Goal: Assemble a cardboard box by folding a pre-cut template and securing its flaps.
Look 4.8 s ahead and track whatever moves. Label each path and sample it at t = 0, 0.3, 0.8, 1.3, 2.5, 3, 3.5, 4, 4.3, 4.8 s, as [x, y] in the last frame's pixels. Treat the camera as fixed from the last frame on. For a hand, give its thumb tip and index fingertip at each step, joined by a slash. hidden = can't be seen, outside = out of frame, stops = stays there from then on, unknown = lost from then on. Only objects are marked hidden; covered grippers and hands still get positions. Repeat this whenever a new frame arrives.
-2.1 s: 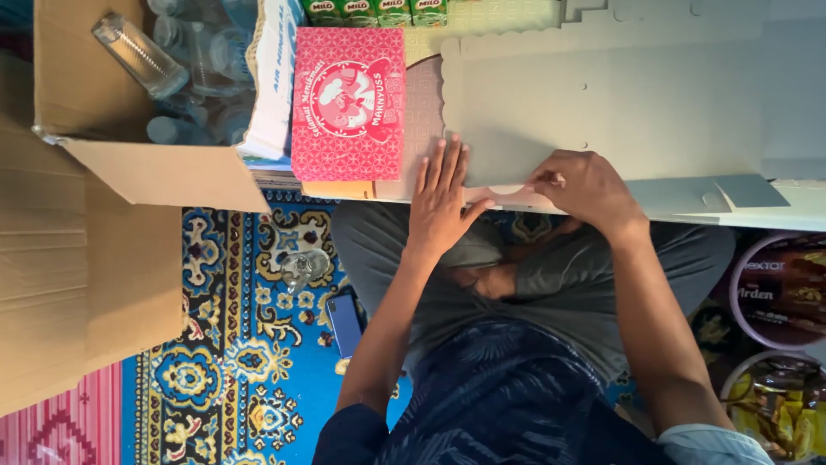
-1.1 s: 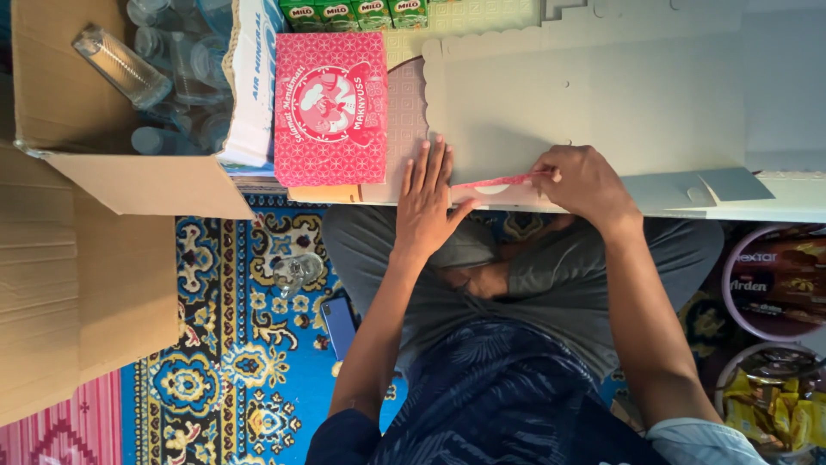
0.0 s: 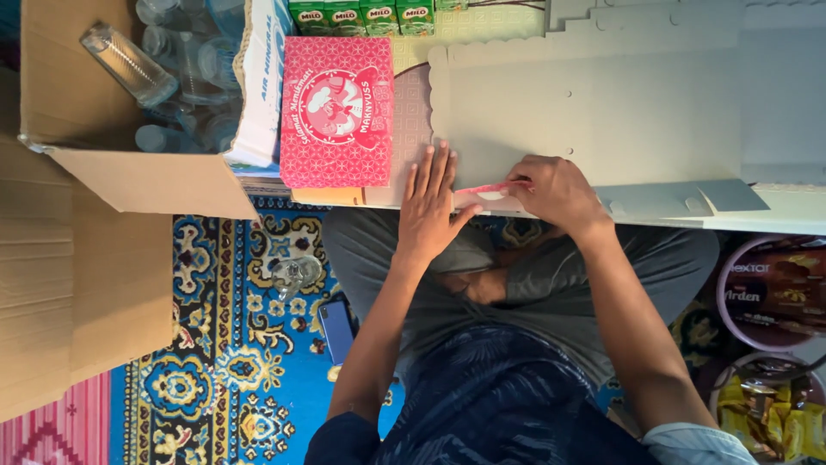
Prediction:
left hand: [486, 207]/[456, 154] [486, 207]/[455, 155] [486, 207]/[455, 155] [484, 207]/[454, 156] [476, 207]/[453, 156] [478, 207]/[454, 157] [483, 208]/[453, 156] [485, 208]/[454, 154] [485, 207]/[454, 155] [491, 211]/[487, 188]
right hand: [508, 189]/[513, 182] [494, 202]/[500, 190] [482, 202]/[488, 190] [475, 197]/[481, 188] [460, 201]/[467, 189] [460, 200]/[466, 186] [491, 189]/[495, 182] [510, 194]/[515, 186] [511, 192]/[517, 182] [531, 203]/[535, 191]

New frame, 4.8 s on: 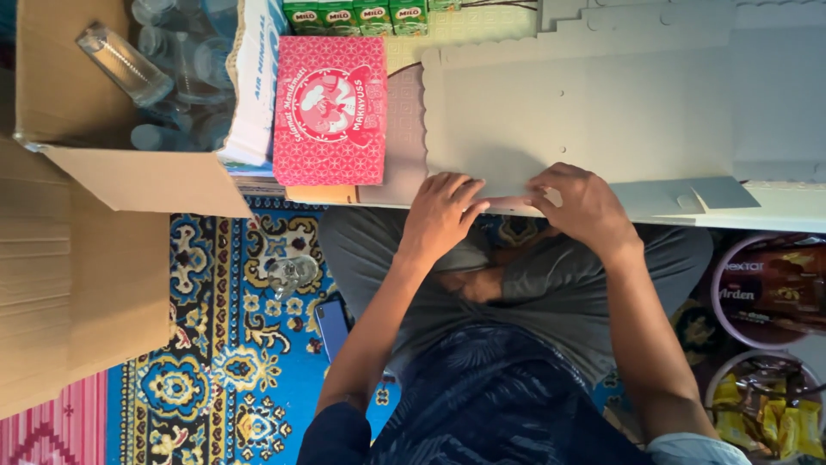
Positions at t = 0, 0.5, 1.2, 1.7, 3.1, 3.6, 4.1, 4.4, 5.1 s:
left hand: [487, 208]/[483, 185] [481, 184]/[473, 186] [487, 197]/[476, 189] [481, 203]/[476, 186] [462, 199]/[458, 189] [459, 208]/[458, 183] [459, 213]/[457, 177] [459, 212]/[454, 179] [466, 191]/[460, 188]
right hand: [526, 200]/[530, 189] [532, 184]/[534, 180] [522, 195]/[524, 184] [516, 191]/[514, 180] [469, 199]/[476, 191] [462, 201]/[471, 192] [457, 198]/[465, 189] [457, 193]/[465, 187] [530, 193]/[535, 183]

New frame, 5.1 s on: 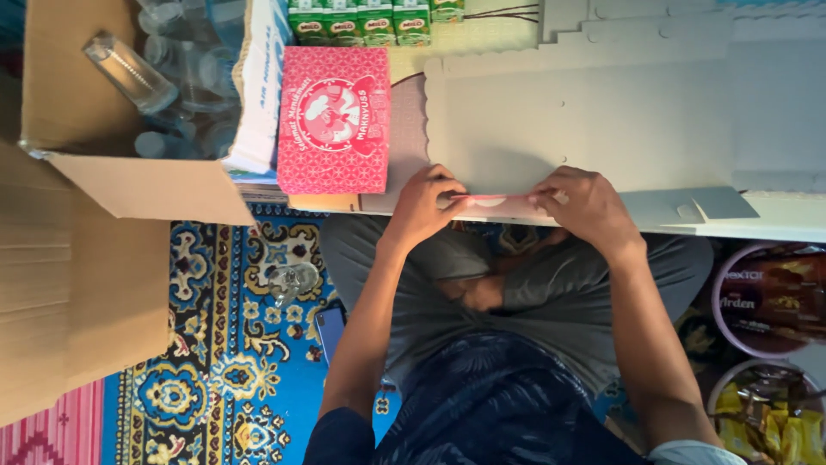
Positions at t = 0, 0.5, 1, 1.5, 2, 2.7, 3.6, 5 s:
left hand: [468, 200]/[463, 196] [469, 194]/[462, 196] [473, 195]/[463, 189] [464, 222]/[449, 195] [441, 218]/[437, 203] [435, 190]/[437, 185] [438, 194]/[433, 189] [449, 210]/[441, 194]
right hand: [533, 202]/[537, 192] [540, 189]/[541, 185] [535, 192]/[541, 188] [516, 187]/[528, 151] [436, 185]/[410, 122] [435, 180]/[415, 124] [434, 182]/[415, 127] [431, 186]/[417, 129]

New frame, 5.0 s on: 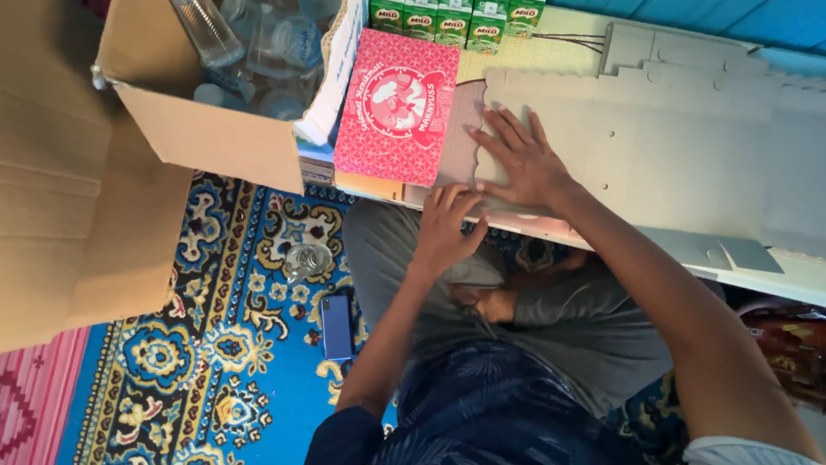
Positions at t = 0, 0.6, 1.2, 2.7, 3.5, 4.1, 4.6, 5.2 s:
left hand: [489, 217]/[484, 200] [502, 232]/[503, 207] [514, 209]/[512, 210] [505, 209]/[502, 200] [504, 210]/[500, 203] [503, 223]/[503, 212] [500, 251]/[504, 224] [502, 179]/[476, 146]
right hand: [473, 191]/[469, 134] [530, 188]/[531, 172] [557, 219]/[561, 210] [555, 211]/[555, 204] [556, 214]/[556, 204] [553, 232]/[555, 217] [547, 265]/[549, 232] [507, 130]/[520, 90]

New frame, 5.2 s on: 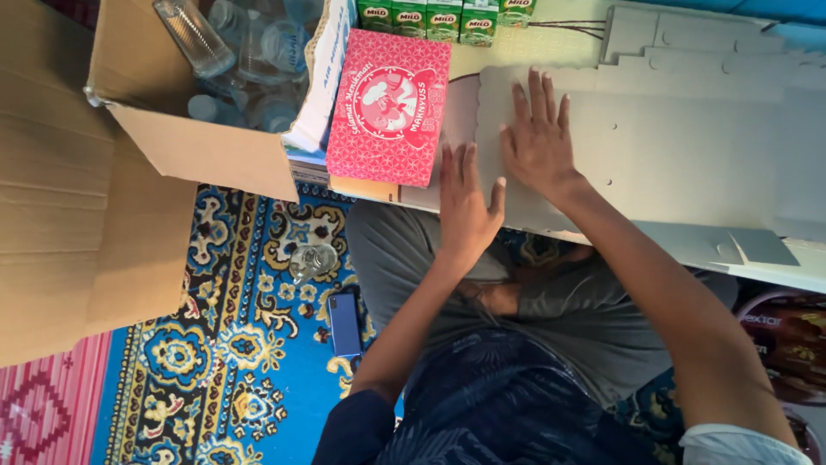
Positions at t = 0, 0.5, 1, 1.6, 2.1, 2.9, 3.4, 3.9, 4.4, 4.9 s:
left hand: [499, 179]/[471, 146] [491, 176]/[470, 141] [488, 179]/[483, 143] [491, 116]/[477, 78] [513, 104]/[513, 67] [488, 130]/[468, 93] [483, 155]/[462, 123] [506, 160]/[487, 123] [513, 162]/[487, 124] [482, 200]/[473, 169]
right hand: [504, 126]/[516, 84] [500, 122]/[511, 81] [497, 121]/[511, 81] [496, 121]/[511, 82] [482, 137]/[508, 82] [495, 126]/[509, 83] [514, 125]/[524, 84] [492, 163]/[504, 116] [493, 162]/[502, 117] [498, 166]/[511, 126]

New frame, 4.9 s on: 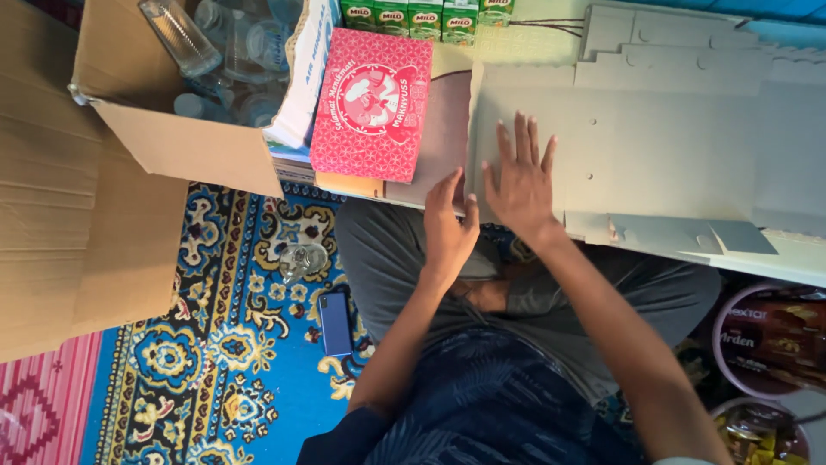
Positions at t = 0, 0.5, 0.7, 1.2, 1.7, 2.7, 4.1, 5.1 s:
left hand: [470, 197]/[461, 166] [484, 194]/[483, 172] [474, 192]/[473, 171] [478, 168]/[464, 139] [494, 139]/[472, 108] [491, 116]/[466, 85] [524, 102]/[496, 70] [481, 152]/[472, 113]
right hand: [485, 163]/[498, 124] [482, 182]/[491, 137] [480, 178]/[492, 137] [489, 167]/[500, 132] [485, 128]/[495, 87] [480, 116]/[492, 76] [488, 123]/[484, 75] [486, 109]/[498, 65]

